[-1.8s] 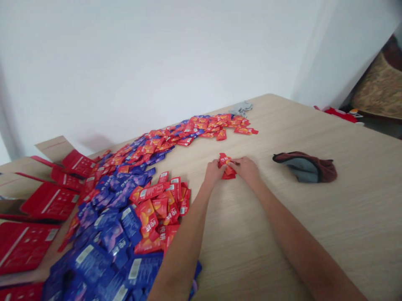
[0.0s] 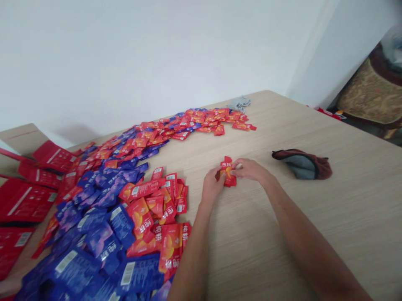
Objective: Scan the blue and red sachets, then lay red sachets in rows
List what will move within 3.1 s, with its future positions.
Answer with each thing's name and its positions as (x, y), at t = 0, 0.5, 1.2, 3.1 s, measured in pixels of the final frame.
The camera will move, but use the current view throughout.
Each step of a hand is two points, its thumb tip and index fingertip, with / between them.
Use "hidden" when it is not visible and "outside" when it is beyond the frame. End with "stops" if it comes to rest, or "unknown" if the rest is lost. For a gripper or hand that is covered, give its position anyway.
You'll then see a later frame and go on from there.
small stack of red sachets: (228, 171) (228, 173) (230, 173) (236, 167)
right hand: (232, 173)/(233, 170) (231, 173)/(234, 166) (231, 175)/(235, 171) (237, 149)/(239, 146)

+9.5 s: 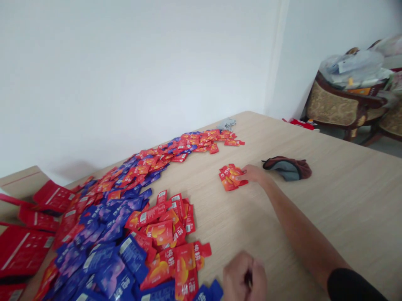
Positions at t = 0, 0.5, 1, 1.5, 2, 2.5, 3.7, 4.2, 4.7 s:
small stack of red sachets: (232, 176) (231, 177) (231, 176) (228, 175) (220, 175) (223, 175) (229, 176) (239, 176) (240, 166)
left hand: (250, 239)/(251, 265) (223, 182)/(220, 177) (224, 177)/(221, 175) (230, 173)/(227, 174) (227, 176)/(218, 171) (231, 182)/(224, 173) unknown
right hand: (236, 179)/(243, 178) (235, 177)/(237, 172) (230, 175)/(232, 175) (228, 178)/(230, 174) (228, 185)/(226, 168) (224, 177)/(218, 171) (225, 176)/(225, 178) (234, 166)/(236, 168) (242, 166)/(243, 166)

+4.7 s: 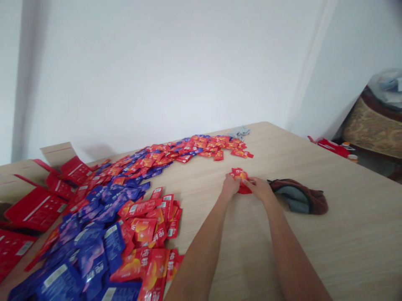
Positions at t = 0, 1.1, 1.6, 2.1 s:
small stack of red sachets: (241, 181) (248, 188) (249, 187) (251, 182)
left hand: (242, 174)/(240, 174) (242, 180)/(245, 181) (246, 185)/(247, 187) (248, 182)/(247, 180)

